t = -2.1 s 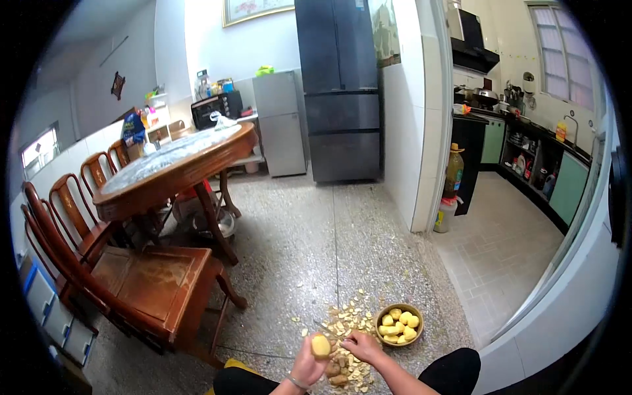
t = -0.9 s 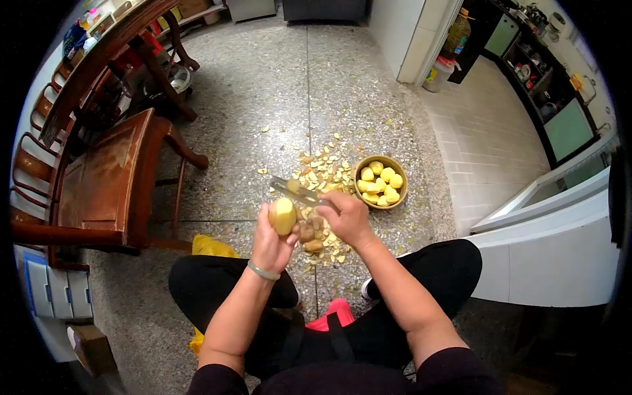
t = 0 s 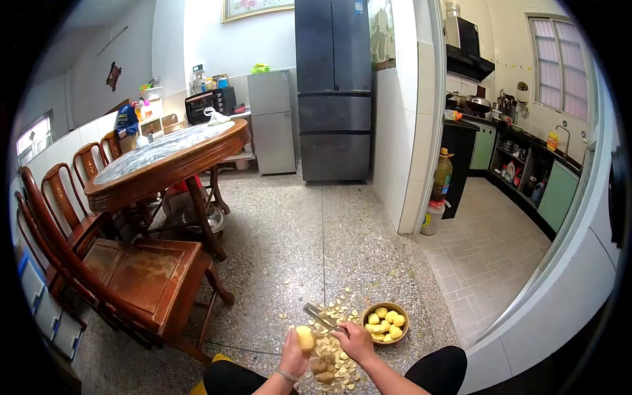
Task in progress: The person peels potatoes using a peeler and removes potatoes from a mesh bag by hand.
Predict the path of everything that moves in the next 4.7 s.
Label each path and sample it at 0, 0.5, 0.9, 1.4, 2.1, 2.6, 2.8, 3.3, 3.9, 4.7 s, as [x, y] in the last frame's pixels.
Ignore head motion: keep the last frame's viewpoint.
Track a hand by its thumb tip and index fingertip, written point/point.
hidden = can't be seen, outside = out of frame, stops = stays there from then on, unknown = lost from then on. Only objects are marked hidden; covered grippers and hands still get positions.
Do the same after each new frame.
peeled yellow potato: [305, 339] [309, 334] [316, 332] [309, 335] [312, 335] [312, 339] [308, 339] [311, 339] [309, 336] [313, 331]
metal peeler: [325, 320] [341, 317] [322, 326] [331, 320] [317, 326] [317, 327] [325, 324] [311, 332] [322, 326] [327, 317]
left hand: [286, 329]/[310, 331] [298, 329]/[311, 326] [305, 326]/[315, 323] [304, 332]/[313, 325] [306, 332]/[315, 323] [304, 334]/[312, 321] [301, 337]/[309, 326] [302, 332]/[307, 322] [298, 331]/[309, 326] [309, 331]/[309, 320]
right hand: [333, 334]/[337, 331] [351, 330]/[355, 322] [335, 335]/[338, 327] [341, 327]/[344, 324] [332, 335]/[336, 327] [334, 334]/[334, 327] [339, 331]/[339, 328] [331, 336]/[334, 327] [336, 332]/[339, 325] [339, 329]/[340, 324]

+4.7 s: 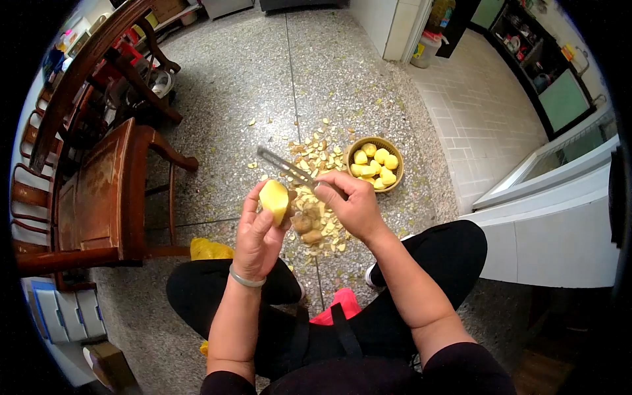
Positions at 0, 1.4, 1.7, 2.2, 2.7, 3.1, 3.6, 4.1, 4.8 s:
peeled yellow potato: [275, 201] [264, 215] [259, 209] [277, 212] [273, 214] [282, 220] [282, 221] [274, 214] [294, 204]
metal peeler: [296, 173] [304, 178] [273, 208] [295, 185] [295, 194] [283, 206] [277, 208] [290, 191] [305, 164]
left hand: [266, 207]/[267, 181] [262, 238]/[263, 193] [276, 224]/[270, 188] [281, 226]/[264, 186] [265, 224]/[268, 192] [272, 221]/[278, 194] [278, 219]/[276, 195] [282, 221]/[274, 195] [295, 217]/[287, 191]
right hand: [316, 191]/[317, 182] [324, 189]/[328, 187] [302, 214]/[309, 201] [322, 198]/[322, 189] [320, 202]/[321, 191] [316, 205]/[315, 193] [312, 208]/[313, 194] [317, 197]/[319, 185] [304, 200]/[305, 197]

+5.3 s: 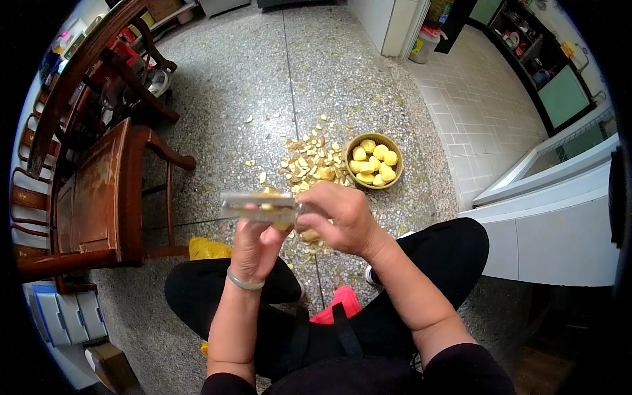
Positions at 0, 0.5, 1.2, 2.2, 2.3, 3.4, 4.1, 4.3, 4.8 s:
peeled yellow potato: [276, 213] [273, 214] [271, 199] [265, 205] [261, 205] [267, 205] [271, 212] stops
metal peeler: [269, 206] [308, 172] [291, 181] [291, 183] [285, 189] [294, 170] [277, 199] [292, 186] [281, 192]
left hand: [260, 211]/[269, 191] [259, 224]/[270, 192] [257, 203]/[267, 181] [253, 205]/[266, 188] [246, 202]/[263, 188] [248, 203]/[263, 189] [262, 210]/[265, 188] stops
right hand: [303, 219]/[306, 203] [328, 185]/[332, 179] [314, 198]/[316, 187] [317, 196]/[317, 183] [311, 202]/[311, 188] [318, 191]/[319, 184] [307, 204]/[307, 189] [313, 192]/[316, 182] [309, 200]/[311, 186]

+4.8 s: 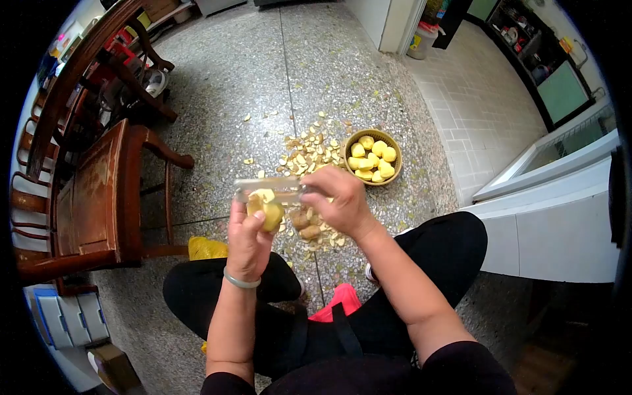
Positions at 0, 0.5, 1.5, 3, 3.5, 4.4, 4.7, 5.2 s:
peeled yellow potato: [265, 210] [257, 208] [260, 206] [263, 201] [262, 199] [273, 207] [273, 207] [281, 209]
metal peeler: [278, 190] [267, 195] [292, 178] [325, 139] [300, 165] [293, 182] [284, 191] [301, 171]
left hand: [262, 211]/[254, 188] [269, 215]/[253, 194] [266, 215]/[248, 193] [232, 194]/[275, 174] [232, 192]/[275, 181] [256, 211]/[260, 183] [267, 211]/[259, 181] [277, 221]/[268, 189]
right hand: [306, 197]/[308, 183] [299, 203]/[301, 189] [315, 191]/[317, 179] [343, 167]/[344, 162] [318, 188]/[324, 176] [321, 193]/[324, 179] [314, 201]/[316, 184] [326, 188]/[328, 175]

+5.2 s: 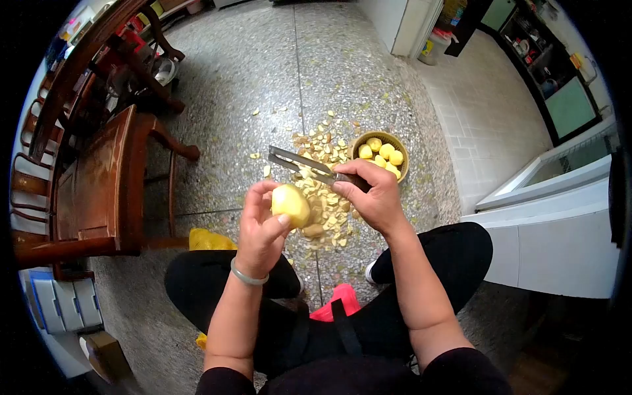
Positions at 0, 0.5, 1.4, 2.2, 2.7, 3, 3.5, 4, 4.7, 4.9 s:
peeled yellow potato: [290, 205] [285, 205] [303, 208] hidden hidden hidden hidden hidden hidden hidden
metal peeler: [312, 168] [289, 195] [313, 166] [394, 187] [362, 175] [334, 150] [135, 220] [91, 107] [197, 117] [203, 122]
yellow mesh bag: [209, 241] [209, 241] [209, 241] [209, 241] [209, 241] [209, 241] [186, 254] [150, 169] [225, 202] [240, 207]
left hand: [287, 217]/[278, 184] [298, 213]/[280, 182] [313, 217]/[292, 183] [276, 190]/[275, 172] [162, 347]/[146, 341] [223, 366]/[210, 359] [96, 240]/[106, 232] [28, 155]/[32, 150] [214, 232]/[214, 217] [216, 233]/[221, 225]
right hand: [337, 187]/[340, 174] [322, 202]/[325, 187] [314, 195]/[327, 191] [382, 186]/[381, 189] [345, 191]/[348, 187] [313, 174]/[314, 162] [154, 262]/[144, 216] [60, 96]/[71, 99] [188, 174]/[196, 171] [194, 175]/[200, 171]

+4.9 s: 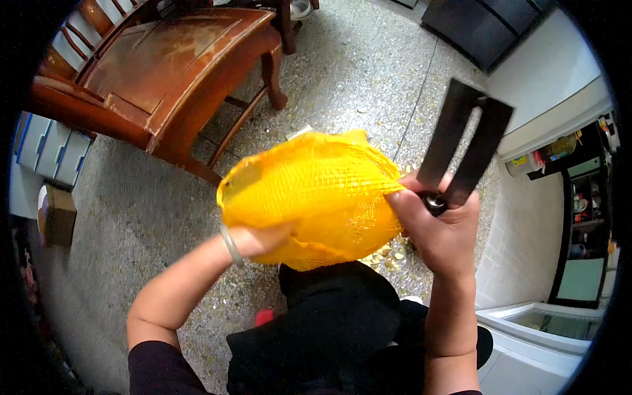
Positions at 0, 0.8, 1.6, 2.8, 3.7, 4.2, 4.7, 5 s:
metal peeler: [459, 158] [500, 145] [369, 142] [354, 137] [389, 139] [496, 284] [404, 257] [391, 261]
yellow mesh bag: [311, 197] [323, 193] [291, 207] [290, 189] [281, 192] [327, 215] stops
unpeeled brown potato: hidden hidden hidden hidden [243, 232] [426, 311] [384, 259] [378, 264]
left hand: [296, 224]/[301, 215] [317, 211]/[322, 182] [284, 196]/[282, 176] [272, 180]/[263, 172] [223, 264]/[259, 185] [411, 334]/[442, 284] [381, 271]/[386, 257] [223, 193]/[234, 174]
right hand: [395, 192]/[399, 190] [425, 176]/[427, 172] [331, 186]/[342, 191] [339, 157]/[344, 158] [358, 155]/[356, 151] [449, 319]/[449, 287] [388, 265]/[386, 258] [376, 261]/[378, 264]

